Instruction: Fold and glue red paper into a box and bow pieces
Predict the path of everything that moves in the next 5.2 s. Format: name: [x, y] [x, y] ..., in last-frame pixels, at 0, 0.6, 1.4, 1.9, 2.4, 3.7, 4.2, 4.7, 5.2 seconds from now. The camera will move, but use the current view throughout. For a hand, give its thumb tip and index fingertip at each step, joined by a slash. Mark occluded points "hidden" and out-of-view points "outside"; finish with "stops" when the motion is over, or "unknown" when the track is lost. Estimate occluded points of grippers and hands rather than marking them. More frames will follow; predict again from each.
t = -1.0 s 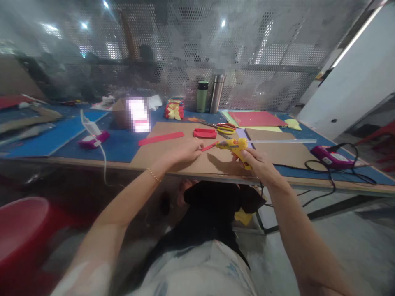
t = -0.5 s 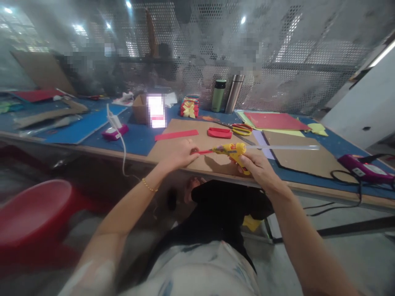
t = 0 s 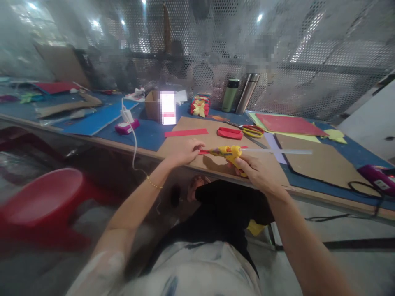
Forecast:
yellow hot glue gun: [233, 154] [223, 154] [225, 154] [222, 154] [233, 154] [232, 154] [232, 155] [236, 153] [232, 155]
left hand: [197, 150]/[205, 149] [194, 151]/[201, 154] stops
right hand: [232, 156]/[230, 168] [221, 156]/[224, 168] [222, 156]/[229, 168] [220, 157]/[223, 169] [232, 157]/[234, 169] stops

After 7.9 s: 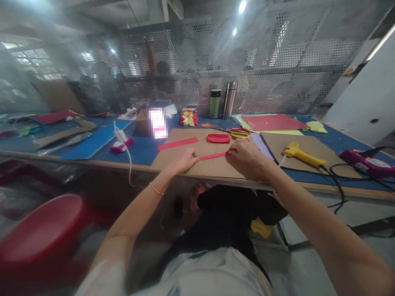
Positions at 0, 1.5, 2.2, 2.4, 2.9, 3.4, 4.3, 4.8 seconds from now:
narrow red paper strip: [217, 155] [259, 138] [251, 146] [246, 149] stops
folded red paper box: [218, 138] [220, 137] [210, 131] [215, 138] [217, 139] stops
left hand: [196, 159]/[195, 160] [216, 134]/[218, 137] [201, 131]/[206, 130] [206, 134]/[211, 136] [213, 136]/[219, 135] unknown

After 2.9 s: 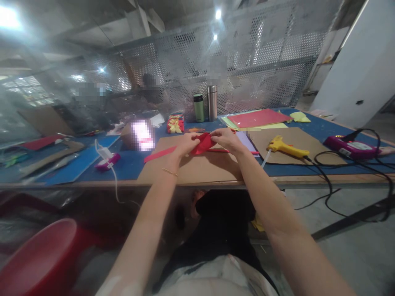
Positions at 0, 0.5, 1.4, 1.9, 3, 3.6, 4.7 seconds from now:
yellow hot glue gun: [284, 148] [284, 148] [284, 148] [284, 148] [284, 148] [278, 144] [234, 143]
folded red paper box: [202, 144] [202, 146] [202, 145] [201, 147] [200, 146] [197, 142] [182, 148]
right hand: [212, 140]/[207, 140] [211, 140]/[210, 141] [209, 138]/[208, 139] [205, 143]/[209, 143] [225, 128]/[229, 139] [281, 149]/[286, 148] [234, 144]/[239, 156]

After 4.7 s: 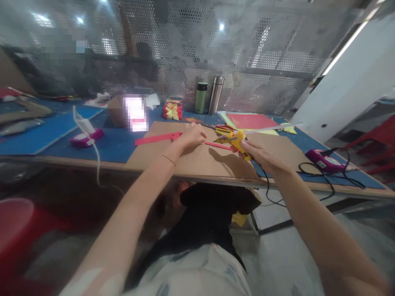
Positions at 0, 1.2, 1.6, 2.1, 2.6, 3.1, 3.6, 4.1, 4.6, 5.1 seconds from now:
yellow hot glue gun: [238, 141] [227, 136] [225, 134] [225, 134] [225, 135] [226, 136] [226, 134] [225, 135] [228, 134] [274, 135]
narrow red paper strip: [222, 146] [224, 148] [226, 148] [226, 148] [226, 147] [226, 148] [226, 147] [226, 147] [226, 147] [230, 148]
left hand: [202, 139]/[205, 139] [220, 154]/[215, 156] [218, 153]/[214, 153] [218, 153]/[214, 152] [219, 153]/[213, 152] [220, 153]/[213, 154] [219, 153]/[212, 152] stops
right hand: [238, 141]/[237, 154] [225, 137]/[227, 148] [222, 137]/[225, 148] [223, 137]/[223, 147] [223, 136]/[224, 147] [226, 137]/[227, 148] [224, 137]/[228, 148] [224, 137]/[226, 148] [228, 135]/[228, 146] [273, 141]/[272, 145]

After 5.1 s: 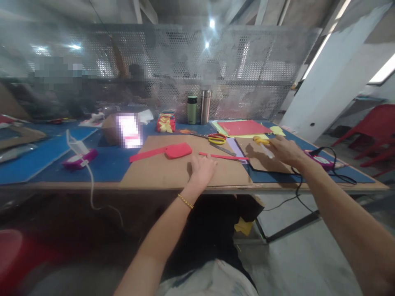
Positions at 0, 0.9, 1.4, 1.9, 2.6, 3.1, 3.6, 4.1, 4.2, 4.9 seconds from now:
yellow hot glue gun: [264, 141] [267, 153] stops
folded red paper box: [178, 150] [179, 151] [183, 155] [186, 156] [193, 163] [190, 147] [192, 150] [196, 154] stops
left hand: [215, 163]/[208, 160] [178, 143]/[173, 146] [182, 145]/[181, 143] [192, 150]/[183, 154] [197, 160]/[193, 158] [187, 143]/[186, 145] [190, 146]/[190, 149] [194, 149]/[194, 151] [197, 150]/[197, 152] [198, 153]/[196, 156]
right hand: [265, 146]/[264, 149] [212, 155]/[212, 159] [215, 154]/[212, 156] [213, 150]/[214, 152] [214, 149]/[214, 152] [211, 145]/[213, 150] [213, 147]/[212, 150] [212, 149]/[209, 151] [212, 149]/[209, 153] [209, 151]/[210, 156]

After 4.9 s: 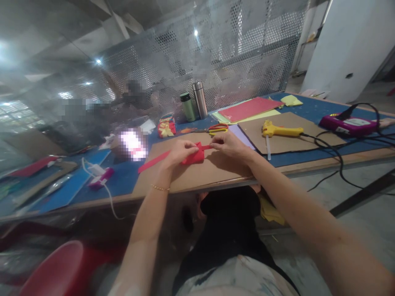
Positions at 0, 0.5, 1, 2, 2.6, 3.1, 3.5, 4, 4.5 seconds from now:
narrow red paper strip: [225, 146] [224, 148] [223, 149] [223, 149] [223, 149] [222, 149] [222, 150] [217, 131] [229, 98]
folded red paper box: [193, 154] [193, 155] [193, 157] [193, 158] [193, 157] [194, 158] [193, 158] [190, 152] [201, 138]
left hand: [197, 150]/[197, 154] [199, 151]/[197, 154] [200, 152]/[199, 155] [203, 151]/[200, 155] [202, 152]/[199, 157] [200, 151]/[199, 155] [201, 152]/[200, 156] [194, 144]/[194, 147] [200, 130]/[202, 132]
right hand: [210, 146]/[211, 151] [209, 147]/[212, 151] [210, 148]/[211, 152] [210, 149]/[209, 153] [210, 148]/[210, 153] [210, 148]/[210, 153] [210, 149]/[210, 153] [215, 132]/[214, 138] [201, 124]/[205, 129]

